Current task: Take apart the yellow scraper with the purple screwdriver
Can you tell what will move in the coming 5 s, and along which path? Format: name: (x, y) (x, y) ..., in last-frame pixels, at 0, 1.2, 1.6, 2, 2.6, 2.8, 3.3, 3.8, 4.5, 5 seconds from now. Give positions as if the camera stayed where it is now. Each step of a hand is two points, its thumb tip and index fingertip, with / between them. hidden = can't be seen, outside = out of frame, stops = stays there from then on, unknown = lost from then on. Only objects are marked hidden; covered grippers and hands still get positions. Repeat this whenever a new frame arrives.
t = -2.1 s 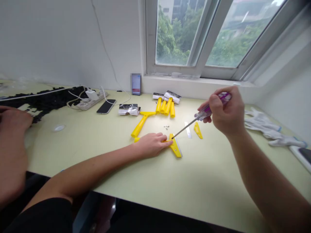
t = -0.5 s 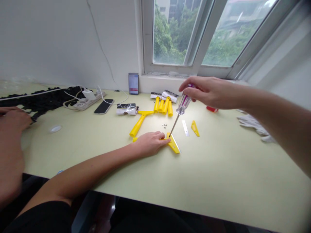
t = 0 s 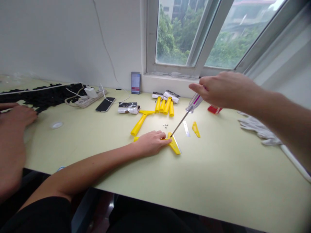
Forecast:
purple-handled screwdriver: (190, 109) (189, 107) (189, 109) (191, 108) (213, 101) (227, 116) (207, 129) stops
yellow scraper body: (169, 142) (168, 141) (169, 141) (170, 141) (169, 141) (169, 142) (167, 142) (167, 139) (167, 143) (158, 143)
small black screw: hidden hidden hidden hidden (172, 120) (182, 124) (172, 128) (173, 132) (171, 131) hidden
left hand: (165, 145)/(172, 142) (165, 145)/(172, 141) (165, 145)/(172, 142) (165, 145)/(172, 142) (165, 146)/(172, 142) (167, 146)/(172, 143) (165, 144)/(168, 140) (166, 142)/(170, 139) (169, 139)/(171, 133) (168, 130)/(167, 132)
right hand: (190, 88)/(201, 90) (191, 96)/(193, 97) (190, 96)/(189, 96) (192, 95)/(192, 93) (225, 86)/(226, 92) (243, 103)/(240, 108) (220, 121)/(222, 130) (222, 123)/(222, 131) (223, 121)/(219, 130) (225, 121)/(222, 128)

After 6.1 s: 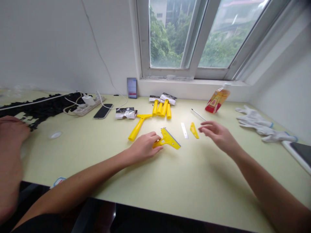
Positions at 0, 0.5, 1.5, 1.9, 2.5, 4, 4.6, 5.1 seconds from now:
purple-handled screwdriver: (202, 118) (202, 118) (220, 117) (212, 120) (197, 126) (187, 127) (187, 127) (183, 128)
yellow scraper body: (161, 142) (162, 145) (162, 146) (163, 147) stops
left hand: (163, 148)/(161, 143) (163, 150)/(161, 145) (160, 151)/(159, 148) (159, 154)/(168, 148) (159, 154)/(168, 149) stops
right hand: (202, 129)/(201, 126) (174, 144)/(173, 136) (232, 117)/(234, 117) unknown

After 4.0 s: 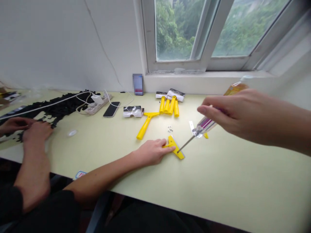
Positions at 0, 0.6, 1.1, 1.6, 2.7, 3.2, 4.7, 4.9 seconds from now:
purple-handled screwdriver: (197, 131) (197, 131) (193, 132) hidden (210, 121) (237, 126) (220, 132) (219, 132)
yellow scraper body: (170, 147) (170, 148) (169, 149) hidden (170, 145) (167, 140) stops
right hand: (201, 112)/(204, 114) (197, 112)/(198, 108) (197, 117)/(197, 115) unknown

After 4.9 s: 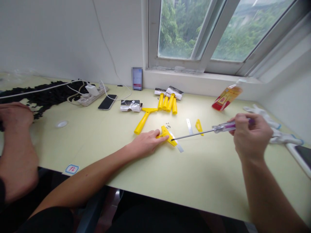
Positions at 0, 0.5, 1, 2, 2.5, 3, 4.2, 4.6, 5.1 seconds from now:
purple-handled screwdriver: (216, 129) (201, 132) (188, 120) (186, 106) (225, 104) (210, 124) (212, 123) (211, 123) (232, 118)
yellow scraper body: (163, 136) (164, 137) (163, 137) (159, 132) (158, 131) (163, 133) (159, 151) stops
small black screw: hidden hidden hidden hidden (175, 119) (172, 128) (172, 125) (173, 124) hidden
left hand: (158, 143)/(168, 138) (159, 143)/(168, 138) (159, 142)/(168, 137) (156, 137)/(165, 130) (155, 137)/(164, 129) (160, 140)/(168, 133) (166, 139)/(170, 133) (171, 126)/(172, 127) (172, 123)/(174, 122)
right hand: (236, 115)/(237, 116) (220, 119)/(224, 123) (213, 81)/(215, 80) (189, 100)/(183, 89) (248, 102)/(247, 95) (232, 121)/(228, 119) (233, 121)/(231, 119) (234, 121)/(231, 119) (251, 119)/(255, 117)

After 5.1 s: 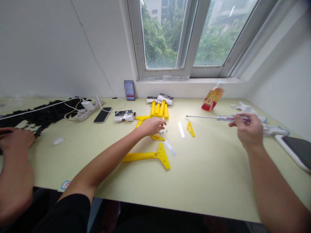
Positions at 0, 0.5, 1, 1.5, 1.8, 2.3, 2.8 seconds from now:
yellow blade clamp plate: (158, 138) (159, 138) (169, 129) (192, 133) (191, 131) stops
metal scraper blade: (170, 148) (170, 148) (170, 148) (170, 148) (165, 143) (178, 187) (184, 125)
left hand: (163, 128)/(165, 127) (156, 138)/(157, 139) (164, 129)/(167, 131) (185, 130)/(191, 132) (182, 173)/(174, 159) (182, 225)/(177, 228) (184, 121)/(183, 121)
right hand: (233, 116)/(236, 114) (232, 116)/(235, 114) (238, 116)/(242, 114) (237, 118)/(241, 116) (225, 123)/(230, 121) stops

